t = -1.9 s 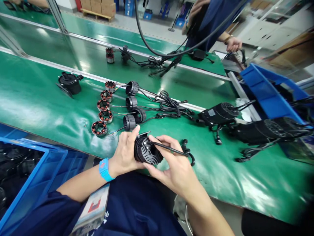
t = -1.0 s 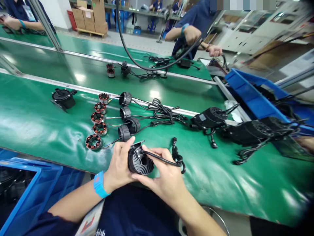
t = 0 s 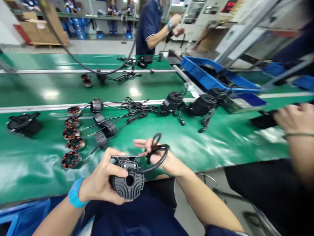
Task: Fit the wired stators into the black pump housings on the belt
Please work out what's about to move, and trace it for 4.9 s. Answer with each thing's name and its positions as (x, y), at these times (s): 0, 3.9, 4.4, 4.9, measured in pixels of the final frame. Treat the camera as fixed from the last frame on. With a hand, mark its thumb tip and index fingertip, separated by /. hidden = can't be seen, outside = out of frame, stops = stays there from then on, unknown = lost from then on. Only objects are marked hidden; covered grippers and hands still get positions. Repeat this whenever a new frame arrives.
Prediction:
assembled black pump with cable: (128, 180) hidden hidden (244, 109)
wired stator with black cap: (86, 81) (76, 85) (41, 111) (36, 121)
left hand: (127, 198)/(124, 175) (81, 90)/(73, 88) (53, 120)/(44, 117) (57, 135)/(59, 132)

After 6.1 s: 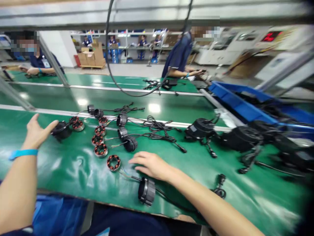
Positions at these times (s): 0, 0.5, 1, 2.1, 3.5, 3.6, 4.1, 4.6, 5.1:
wired stator with black cap: (114, 163) (123, 169) (188, 186) (164, 170) (156, 170) (149, 169) (152, 178) (148, 173) (145, 170)
black pump housing: (61, 131) (83, 144) (113, 162) (148, 165) (145, 165) (141, 165) (142, 174) (142, 174) (140, 176)
right hand: (136, 169)/(130, 164) (119, 179)/(121, 170) (158, 196)/(175, 172) (156, 188)/(155, 158) (155, 231)/(144, 193) (159, 216)/(150, 192) (154, 159)/(164, 139) (146, 163)/(141, 143) (142, 169)/(140, 145)

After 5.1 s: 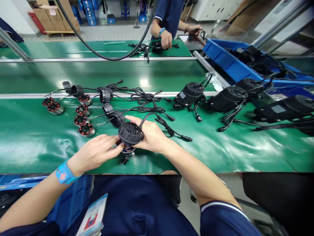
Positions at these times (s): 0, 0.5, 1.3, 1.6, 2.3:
wired stator with black cap: (128, 143) (126, 141) (132, 143) (136, 143) (132, 144)
black pump housing: (128, 149) (125, 146) (129, 149) (136, 147) (132, 149)
left hand: (110, 148)/(121, 146) (120, 151)/(116, 148) (132, 164)/(127, 128) (141, 152)/(146, 125) (129, 140)/(134, 127)
right hand: (130, 142)/(125, 119) (134, 141)/(126, 122) (137, 160)/(125, 130) (147, 170)/(137, 135) (139, 147)/(140, 139)

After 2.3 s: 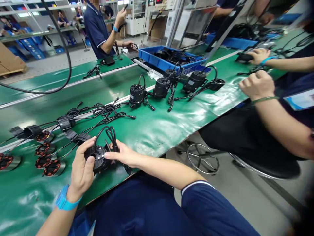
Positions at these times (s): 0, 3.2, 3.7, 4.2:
left hand: (92, 156)/(93, 142) outside unknown
right hand: (104, 158)/(109, 149) (98, 158)/(87, 148) (81, 163)/(70, 159) (68, 179)/(64, 176)

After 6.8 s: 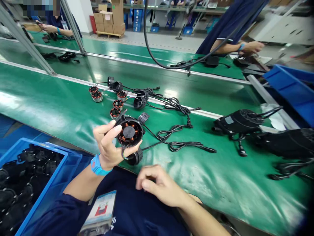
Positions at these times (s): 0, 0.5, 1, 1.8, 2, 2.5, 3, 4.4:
wired stator with black cap: (129, 132) (138, 139) (142, 150) (145, 146) (145, 146) (151, 144) (145, 147) (173, 161)
black pump housing: (128, 131) (136, 136) (141, 152) (143, 151) (142, 152) (147, 149) (146, 150) (169, 164)
left hand: (138, 139)/(119, 128) (146, 144)/(139, 138) (148, 160)/(142, 150) (140, 156)/(142, 151) (139, 156)/(142, 150) (150, 156)/(151, 124) (152, 157)/(157, 137) unknown
right hand: (138, 180)/(135, 179) (192, 206)/(176, 139) (161, 143)/(171, 120) (154, 153)/(155, 128) (152, 153)/(154, 123) (156, 162)/(143, 134) (153, 165)/(150, 132) (252, 179)/(225, 172)

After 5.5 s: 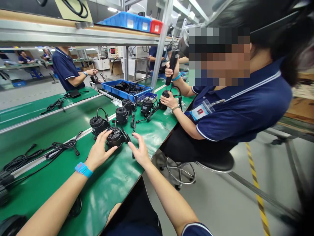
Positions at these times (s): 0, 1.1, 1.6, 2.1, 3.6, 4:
left hand: (116, 145)/(112, 131) outside outside outside unknown
right hand: (130, 142)/(133, 134) (54, 217)/(52, 205) outside outside outside outside

